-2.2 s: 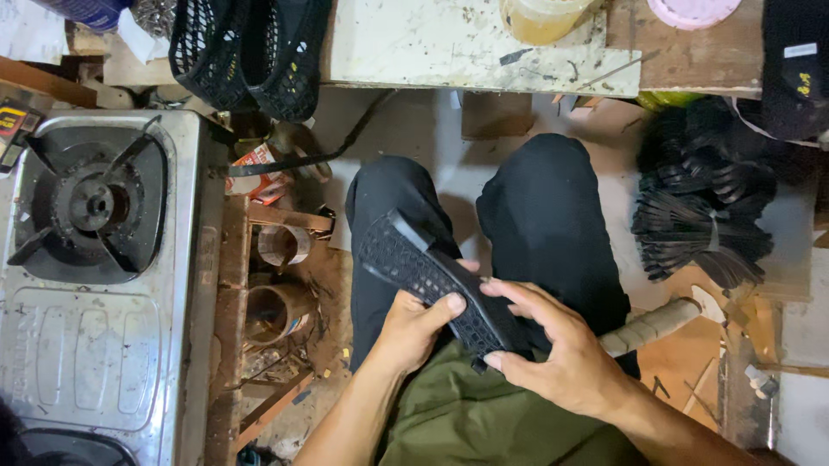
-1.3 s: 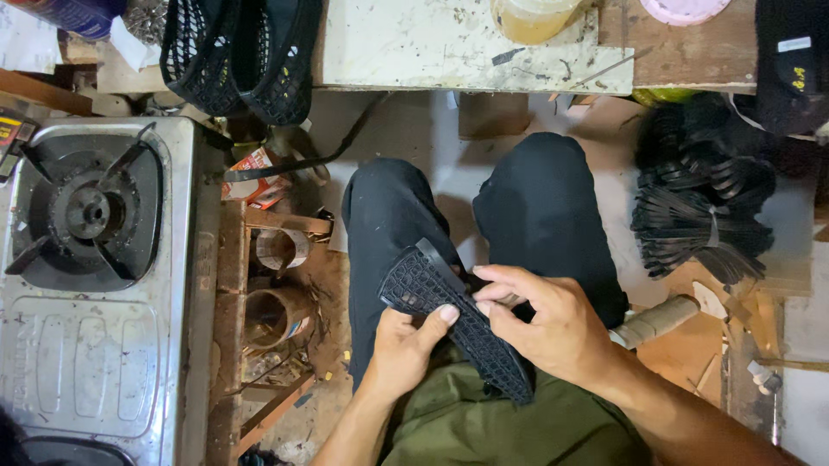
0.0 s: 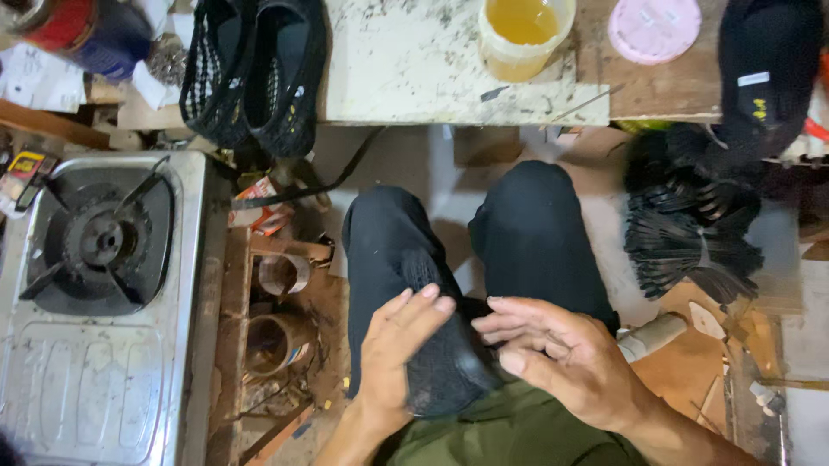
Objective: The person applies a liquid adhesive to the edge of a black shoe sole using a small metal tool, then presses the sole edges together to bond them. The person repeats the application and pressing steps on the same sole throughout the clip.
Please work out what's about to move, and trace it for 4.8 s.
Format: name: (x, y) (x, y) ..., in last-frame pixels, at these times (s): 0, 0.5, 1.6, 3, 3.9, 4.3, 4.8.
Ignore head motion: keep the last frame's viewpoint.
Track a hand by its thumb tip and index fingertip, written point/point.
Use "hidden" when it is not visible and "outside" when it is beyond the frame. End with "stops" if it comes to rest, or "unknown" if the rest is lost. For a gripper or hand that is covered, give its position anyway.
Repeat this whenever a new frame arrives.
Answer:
black mesh shoe with sole: (438, 339) (422, 352) (418, 351) (423, 347) (425, 351) (415, 342) (375, 329)
thin metal applicator tool: (584, 102) (584, 102) hidden hidden (624, 22) (542, 154) (449, 304)
small pale stick: hidden hidden (597, 143) (587, 47) stops
left hand: (442, 347)/(445, 307) (404, 338)/(403, 313) (399, 334)/(397, 315) (405, 329)/(406, 319) (405, 328)/(404, 324) (389, 322)/(390, 317) (358, 324)/(360, 321)
right hand: (515, 359)/(499, 302) (613, 132)/(604, 105) (602, 138)/(598, 121) (592, 74)/(606, 32) (639, 20)/(631, 18) (586, 60)/(567, 54) (454, 348)/(456, 318)

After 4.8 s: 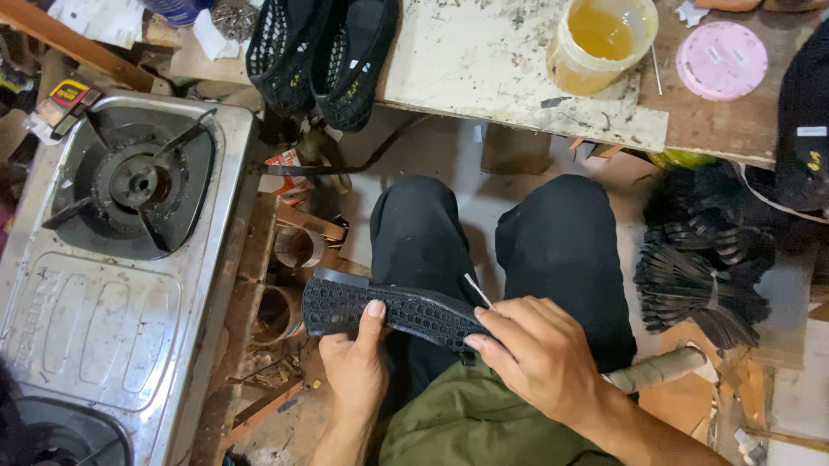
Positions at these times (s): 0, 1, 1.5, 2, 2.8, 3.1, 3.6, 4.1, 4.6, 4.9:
black mesh shoe with sole: (395, 315) (398, 318) (406, 319) (387, 318) (381, 336) (385, 339) (436, 335) stops
thin metal applicator tool: (487, 299) (488, 319) (491, 295) (540, 199) (629, 28) (651, 23) (565, 214) (484, 335) (478, 337) (481, 344)
left hand: (375, 307)/(376, 304) (448, 345)/(450, 323) (443, 342)/(449, 314) (403, 339)/(404, 297) (378, 321)/(379, 309) (370, 321)/(378, 314) (420, 316)/(423, 311) (431, 327)/(435, 317) stops
right hand: (475, 344)/(482, 315) (479, 348)/(476, 335) (492, 336)/(474, 304) (650, 125)/(638, 116) (625, 19)/(626, 5) (665, 1)/(663, 18) (611, 202)/(590, 223) (483, 352)/(481, 323) (476, 357)/(475, 329) (488, 374)/(484, 346)

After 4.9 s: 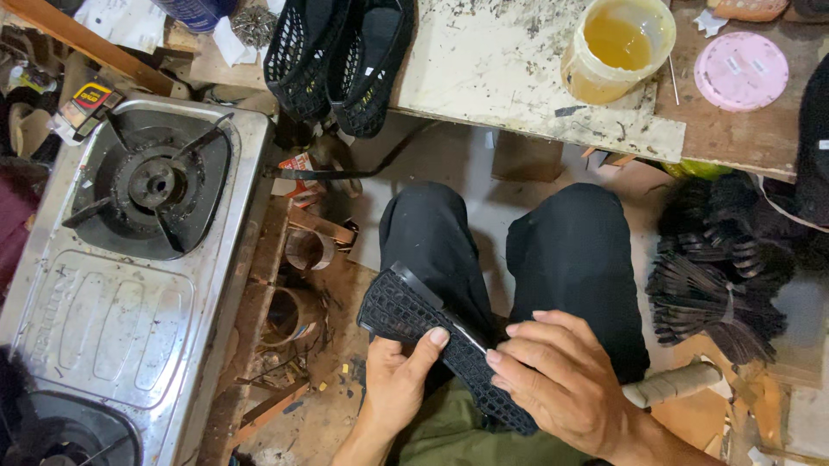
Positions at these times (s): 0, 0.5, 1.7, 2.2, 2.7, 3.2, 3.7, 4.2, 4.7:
black mesh shoe with sole: (447, 344) (450, 345) (432, 360) (430, 361) (436, 340) (442, 340) (441, 344) (448, 349) (441, 343)
thin metal applicator tool: (490, 352) (506, 373) hidden (647, 39) (572, 192) (497, 345) (490, 352) (507, 368) (494, 359)
left hand: (440, 335)/(443, 327) (444, 335)/(444, 323) (421, 352)/(419, 332) (420, 346)/(414, 322) (417, 335)/(412, 309) (431, 336)/(422, 308) (438, 343)/(431, 313) (443, 349)/(436, 325) (441, 345)/(433, 324)
right hand: (496, 383)/(493, 354) (504, 395)/(505, 369) (687, 101)/(682, 86) (653, 34)/(647, 28) (700, 105)/(677, 112) (508, 362)/(499, 336) (493, 375)/(489, 348) (514, 397)/(510, 367) (498, 391)/(494, 359)

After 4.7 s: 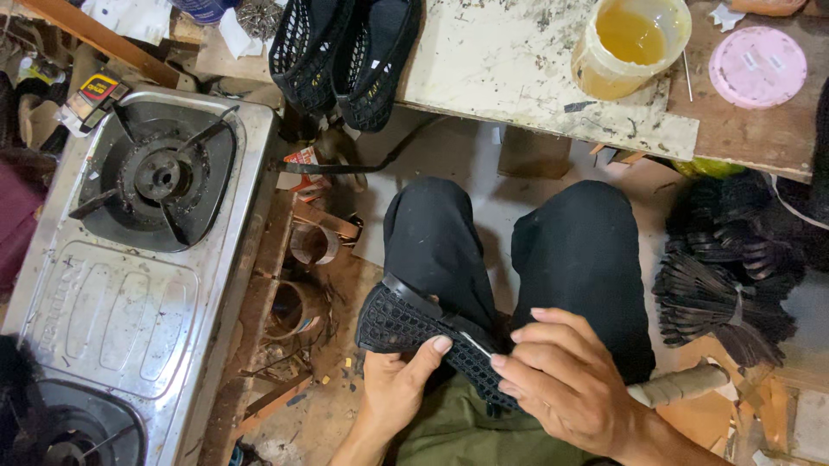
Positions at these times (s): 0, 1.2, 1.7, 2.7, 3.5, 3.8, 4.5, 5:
thin metal applicator tool: (496, 359) (624, 191) (647, 43) (505, 350) (509, 361) (491, 359) (485, 355) (601, 226)
left hand: (443, 343)/(435, 321) (427, 343)/(423, 320) (424, 347)/(409, 316) (438, 338)/(426, 308) (446, 343)/(439, 325) (447, 346)/(442, 330) (458, 351)/(453, 336) (433, 356)/(428, 332)
right hand: (499, 390)/(496, 358) (658, 206)/(651, 198) (662, 35)/(662, 30) (509, 370)/(504, 342) (514, 388)/(514, 362) (495, 386)/(493, 357) (494, 382)/(487, 353) (630, 244)/(626, 226)

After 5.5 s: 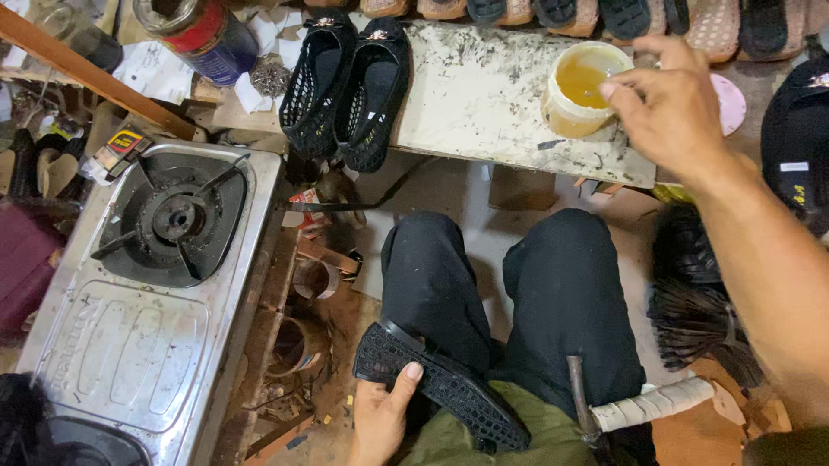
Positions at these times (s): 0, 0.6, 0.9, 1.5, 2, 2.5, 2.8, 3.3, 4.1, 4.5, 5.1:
black mesh shoe with sole: (440, 383) (437, 374) (444, 368) (445, 365) (446, 368) (450, 373) (452, 377) (451, 369) (440, 365) (443, 365) (455, 360)
thin metal applicator tool: (600, 92) (642, 78) (559, 231) (480, 363) (492, 378) (488, 380) (476, 374) (499, 386) (561, 331) (536, 320) (505, 311)
left hand: (416, 362)/(418, 351) (410, 357)/(408, 337) (414, 351)/(411, 324) (429, 354)/(427, 329) (430, 355)/(430, 340) (436, 359)/(438, 344) (439, 362)/(439, 345) (439, 362)/(440, 349) (414, 361)/(414, 322) (452, 390)/(443, 325) (469, 400)/(464, 350)
right hand: (613, 86)/(617, 81) (657, 67)/(656, 71) (604, 215)/(585, 220) (483, 383)/(482, 355) (499, 408)/(493, 376) (494, 407)/(488, 378) (483, 400)/(477, 371) (513, 419)/(503, 390) (586, 362)/(569, 334) (529, 379)/(521, 345) (490, 376)/(490, 331)

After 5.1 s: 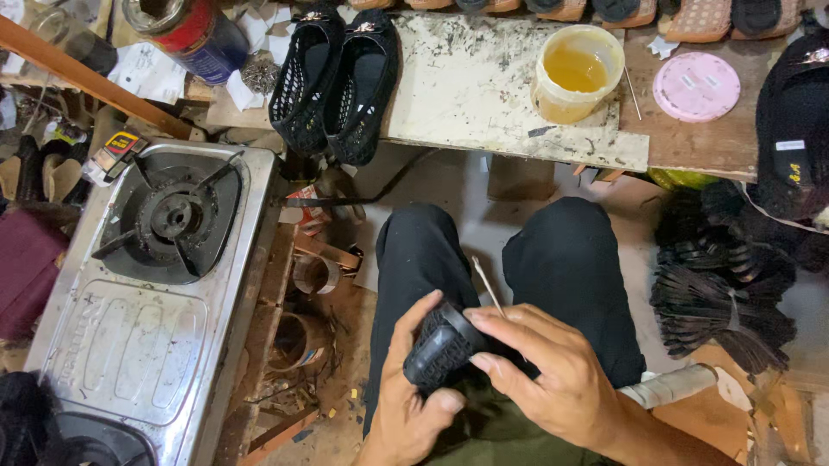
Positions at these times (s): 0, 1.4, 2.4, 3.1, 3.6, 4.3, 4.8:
black mesh shoe with sole: (447, 347) (429, 333) (437, 333) (426, 331) (439, 334) (429, 332) (408, 337)
thin metal applicator tool: (495, 298) (599, 64) (480, 323) (453, 329) (486, 348) (521, 318) (590, 70)
left hand: (461, 386)/(456, 338) (405, 318)/(398, 300) (414, 321)/(409, 301) (417, 321)/(413, 304) (436, 331)/(434, 314) (426, 337)/(417, 308) (412, 345)/(395, 307)
right hand: (481, 362)/(480, 318) (600, 60)/(605, 53) (490, 340)/(486, 319) (461, 356)/(458, 338) (517, 370)/(499, 347) (561, 345)/(545, 329) (597, 66)/(600, 56)

